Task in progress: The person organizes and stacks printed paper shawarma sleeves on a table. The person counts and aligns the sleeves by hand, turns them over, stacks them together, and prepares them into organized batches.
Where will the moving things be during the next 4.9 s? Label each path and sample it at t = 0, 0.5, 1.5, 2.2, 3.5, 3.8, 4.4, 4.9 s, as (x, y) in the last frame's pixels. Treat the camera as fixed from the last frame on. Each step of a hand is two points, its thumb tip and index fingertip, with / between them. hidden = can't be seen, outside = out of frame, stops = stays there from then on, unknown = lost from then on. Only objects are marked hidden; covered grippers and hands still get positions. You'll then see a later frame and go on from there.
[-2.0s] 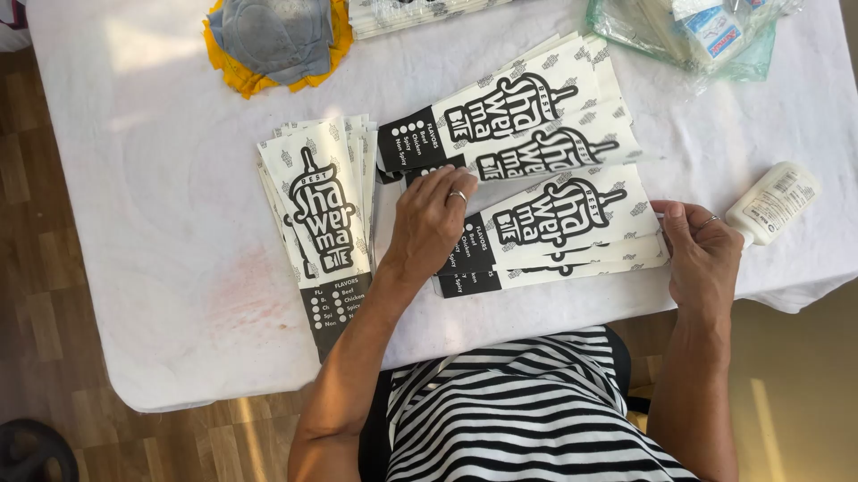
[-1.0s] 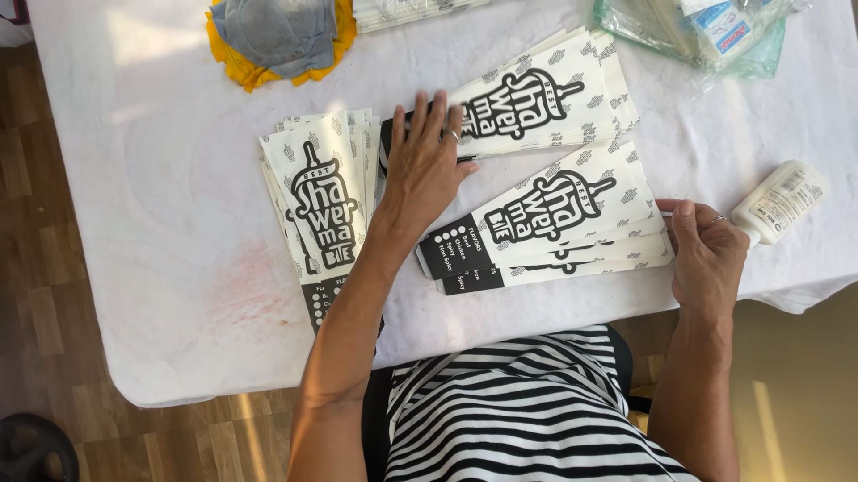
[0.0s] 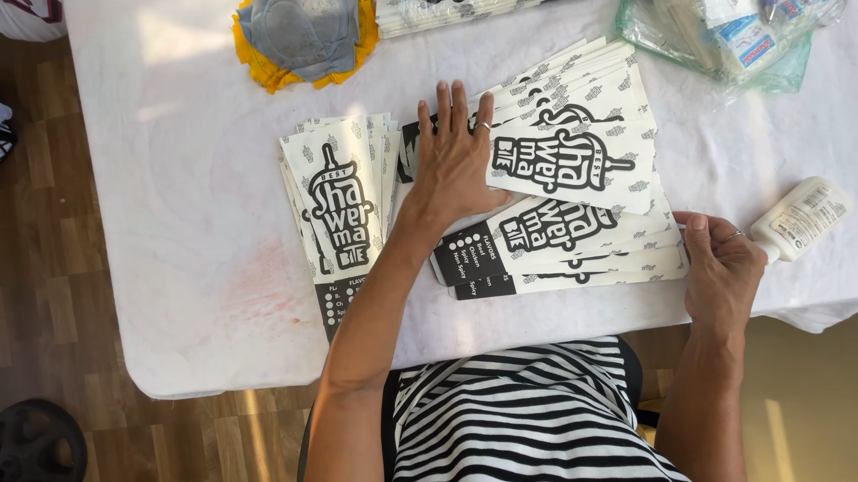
stack of printed shawarma sleeves: (563, 234) (566, 236) (615, 232) (576, 221) (561, 230) (561, 229) (578, 224) (581, 231)
left hand: (524, 202)/(487, 93) (496, 182)/(478, 105) (538, 267)/(527, 204) (498, 244)/(464, 192) (394, 262)/(317, 243) (398, 265)/(323, 249) (535, 292)/(491, 214) (537, 307)/(504, 222)
right hand: (697, 214)/(677, 217) (692, 216)/(675, 219) (734, 216)/(715, 184) (749, 219)/(705, 195) (569, 268)/(597, 204) (556, 274)/(581, 204) (568, 271)/(563, 252) (674, 225)/(713, 207)

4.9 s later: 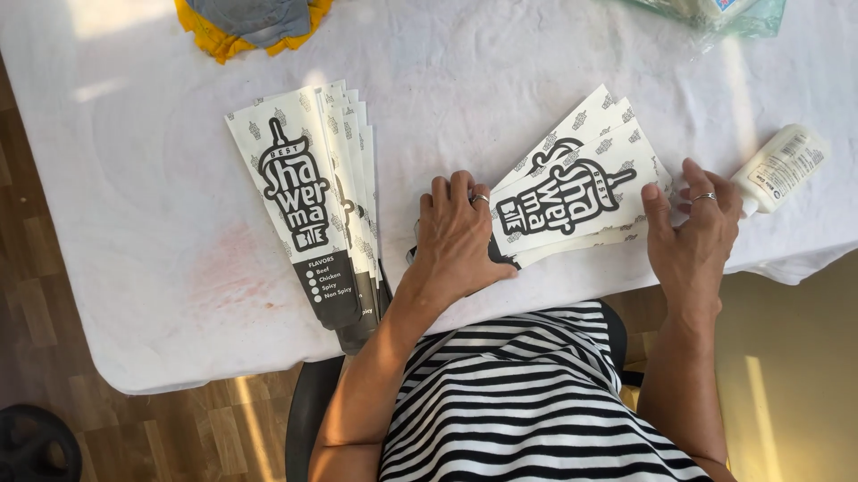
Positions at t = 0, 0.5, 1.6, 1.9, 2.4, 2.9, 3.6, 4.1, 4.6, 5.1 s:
stack of printed shawarma sleeves: (556, 198) (552, 203) (558, 226) (563, 221) (551, 219) (554, 211) (542, 205) (549, 192) (588, 182) (617, 187)
left hand: (516, 279)/(478, 193) (490, 247)/(486, 190) (511, 297)/(486, 214) (508, 287)/(481, 207) (495, 287)/(480, 207) (498, 283)/(477, 209) (505, 283)/(471, 217) (518, 279)/(470, 200) (514, 260)/(493, 173) (540, 293)/(556, 227)
right hand: (650, 187)/(688, 166) (646, 206)/(662, 193) (625, 251)/(677, 181) (651, 228)/(662, 246) (656, 221)/(682, 167) (674, 188)/(682, 158) (615, 204)/(622, 170) (586, 211)/(589, 165) (572, 190)/(600, 154) (602, 204)/(623, 161)

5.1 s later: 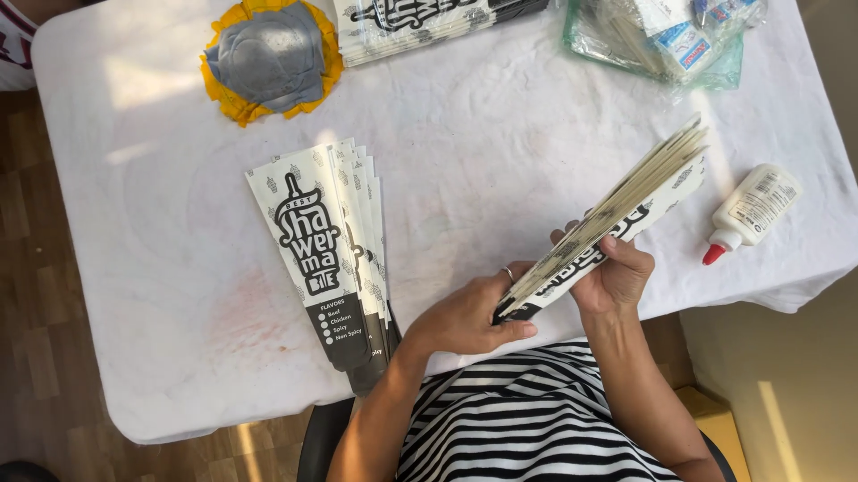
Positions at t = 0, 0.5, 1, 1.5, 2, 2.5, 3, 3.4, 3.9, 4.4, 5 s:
stack of printed shawarma sleeves: (603, 228) (537, 213) (495, 208) (498, 215) (503, 217) (569, 202) (568, 208) (634, 209) (729, 207) (832, 152) outside
stack of printed shawarma sleeves: (326, 257) (326, 257) (326, 257) (323, 256) (345, 249) (351, 247) (413, 224) (426, 220) (438, 192) (473, 183) (460, 193)
left hand: (539, 328)/(550, 266) (510, 298)/(507, 266) (351, 270)/(251, 259) (364, 301)/(273, 263) (370, 272)/(287, 254) (355, 273)/(328, 268) (400, 248)/(375, 219) (413, 248)/(390, 221) (449, 228)/(441, 205) (476, 238)/(491, 194) (471, 245)/(508, 217)
right hand: (593, 242)/(608, 202) (533, 223)/(546, 194) (481, 198)/(494, 168) (491, 209)/(495, 181) (492, 210)/(500, 185) (569, 195)/(574, 176) (561, 193)/(578, 175) (630, 189)/(643, 171) (743, 191)/(752, 168) outside outside

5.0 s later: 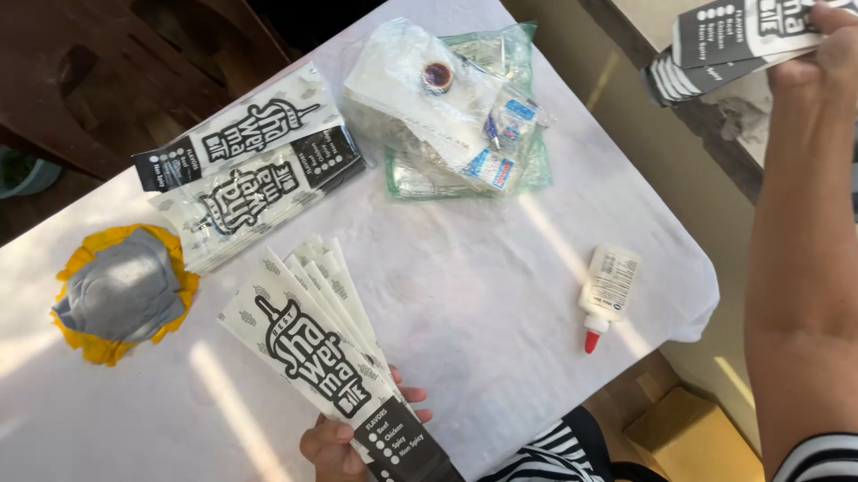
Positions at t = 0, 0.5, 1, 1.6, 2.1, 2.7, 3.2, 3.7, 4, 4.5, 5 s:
stack of printed shawarma sleeves: (764, 33) (726, 63) (658, 116) hidden hidden hidden hidden hidden hidden hidden hidden
stack of printed shawarma sleeves: (328, 368) (321, 349) (362, 359) (362, 365) (332, 370) (331, 380) (321, 387) (322, 383) (334, 371) stops
left hand: (347, 430)/(386, 370) (342, 403)/(385, 351) (370, 397)/(409, 360) (380, 372)/(373, 348) (361, 382)/(341, 351) (344, 371)/(331, 346) (337, 375)/(326, 356) (335, 376)/(322, 355) (353, 373)/(330, 348) (357, 374)/(333, 350) (344, 371)/(334, 352)

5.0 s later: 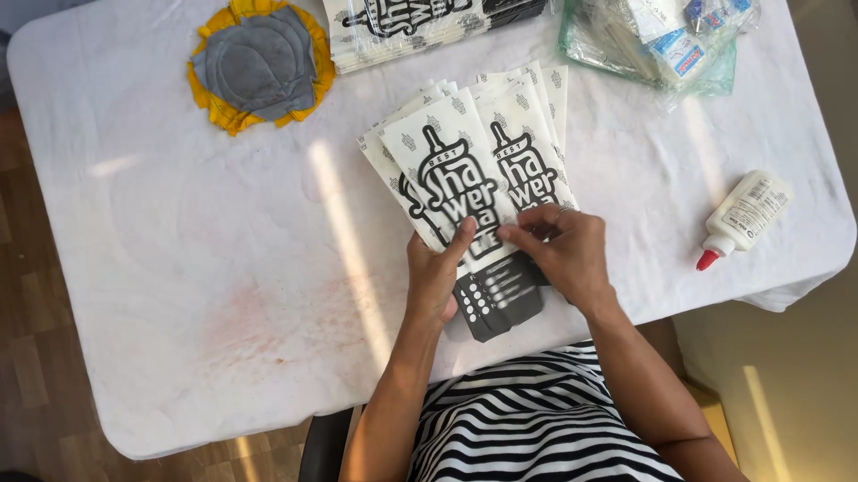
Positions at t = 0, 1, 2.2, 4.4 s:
stack of printed shawarma sleeves: (453, 214) (447, 216) (438, 209) (375, 106)
left hand: (469, 216)/(453, 202) (458, 218)/(450, 205) (452, 223)/(445, 211) (340, 149)/(345, 113)
right hand: (505, 229)/(522, 224) (509, 221)/(528, 216) (540, 200)/(568, 191) outside

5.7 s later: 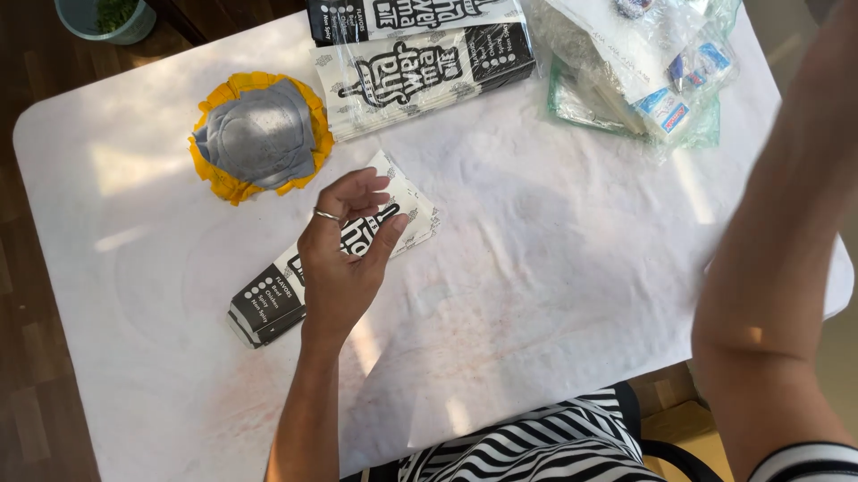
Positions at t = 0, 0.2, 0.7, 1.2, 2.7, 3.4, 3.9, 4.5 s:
thick bundle of shawarma sleeves: hidden (684, 192) (545, 300) (544, 298) (578, 274) (593, 279) (587, 278) (585, 275)
red rubber band: hidden hidden (535, 331) (510, 407) (669, 308) (669, 308) (670, 309) hidden
left hand: (405, 216)/(373, 175) (431, 262)/(425, 203) (544, 378)/(540, 340) (540, 313)/(543, 308) (580, 316)/(569, 262) (571, 314)/(570, 281) (564, 314)/(558, 282) (545, 317)/(539, 275)

